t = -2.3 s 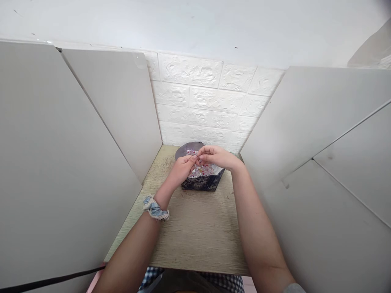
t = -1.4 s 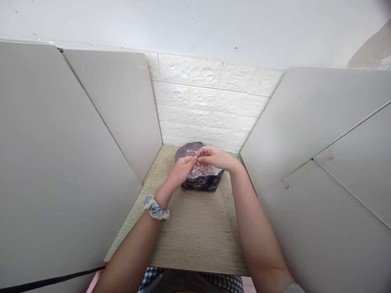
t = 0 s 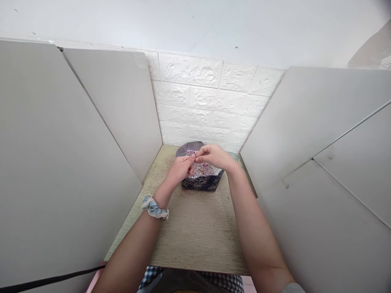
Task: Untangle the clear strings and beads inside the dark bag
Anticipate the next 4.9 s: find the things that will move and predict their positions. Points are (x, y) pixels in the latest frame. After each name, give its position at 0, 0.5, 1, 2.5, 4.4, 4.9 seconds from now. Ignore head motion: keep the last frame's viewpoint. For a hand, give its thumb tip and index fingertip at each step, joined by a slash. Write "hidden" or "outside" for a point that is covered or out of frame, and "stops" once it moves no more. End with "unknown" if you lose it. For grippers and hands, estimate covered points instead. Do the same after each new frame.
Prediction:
clear beading string: (195, 158) (199, 156) (197, 163) (182, 164) (215, 166) (192, 164)
left hand: (197, 155)/(193, 168) (197, 158)/(197, 165) (190, 164)/(187, 173) (192, 163)/(188, 168) (193, 168)/(195, 174) (186, 164)/(186, 170)
right hand: (197, 161)/(197, 160) (202, 149)/(203, 152) (315, 113)/(300, 112) (184, 152)/(189, 161) unknown

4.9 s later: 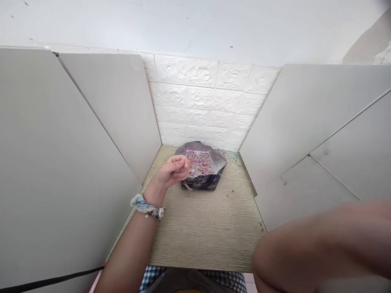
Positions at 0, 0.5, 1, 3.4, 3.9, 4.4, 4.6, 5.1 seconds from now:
clear beading string: (190, 164) (178, 157) (189, 157) (235, 163) (235, 182) (202, 177) (198, 170) (202, 164)
left hand: (184, 164)/(184, 170) (187, 158)/(181, 166) (191, 156)/(186, 169) (167, 160)/(171, 168) (176, 159)/(174, 176) (177, 155)/(180, 167) (188, 158)/(191, 168) (198, 161)/(197, 167)

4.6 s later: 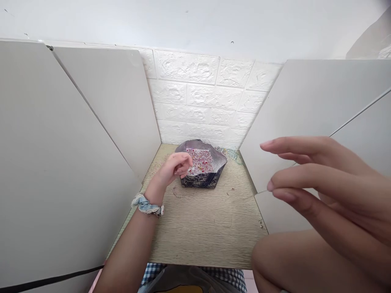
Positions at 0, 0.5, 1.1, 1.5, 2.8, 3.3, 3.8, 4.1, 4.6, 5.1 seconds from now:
clear beading string: (199, 168) (202, 162) (201, 161) (196, 156) stops
left hand: (188, 156)/(191, 166) (198, 159)/(197, 165) (202, 161)/(203, 165) (197, 154)/(202, 159) (198, 156)/(197, 160) (195, 156)/(196, 158) (194, 155)/(192, 158) (195, 155)/(193, 158) stops
right hand: (288, 194)/(272, 198) (231, 172)/(229, 181) (207, 158)/(202, 165) (205, 155)/(199, 162) unknown

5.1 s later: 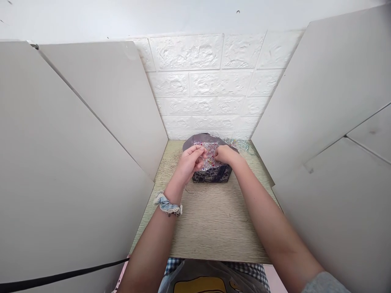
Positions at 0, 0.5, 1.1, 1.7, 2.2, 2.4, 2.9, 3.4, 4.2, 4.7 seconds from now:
left hand: (205, 148)/(205, 153) (206, 150)/(206, 154) (212, 152)/(214, 155) (212, 151)/(210, 161) (211, 151)/(209, 163) (211, 151)/(209, 163) (210, 151)/(209, 162) (209, 151)/(209, 161) (210, 151)/(208, 161) (210, 154)/(212, 152)
right hand: (218, 159)/(217, 159) (212, 144)/(211, 147) (216, 149)/(214, 150) (214, 150)/(212, 149) (213, 151)/(211, 149) (212, 151)/(211, 150) (212, 152)/(210, 151) stops

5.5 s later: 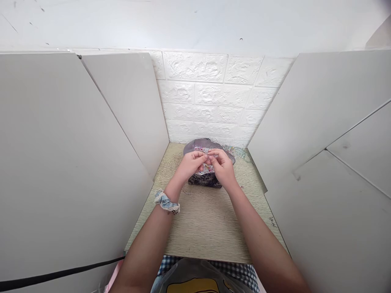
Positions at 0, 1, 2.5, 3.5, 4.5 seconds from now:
right hand: (211, 157)/(208, 156) (211, 156)/(208, 155) (215, 161)/(213, 163) (208, 165)/(206, 167) (202, 167)/(200, 167)

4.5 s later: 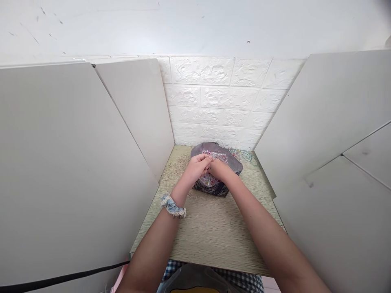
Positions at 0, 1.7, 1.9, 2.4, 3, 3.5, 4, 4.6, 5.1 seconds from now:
right hand: (208, 170)/(206, 169) (208, 167)/(210, 170) (210, 157)/(209, 159) (216, 159)/(216, 159) (216, 159)/(216, 159) (215, 160)/(214, 161) (214, 163)/(214, 164) (222, 154)/(221, 165) (218, 158)/(217, 155)

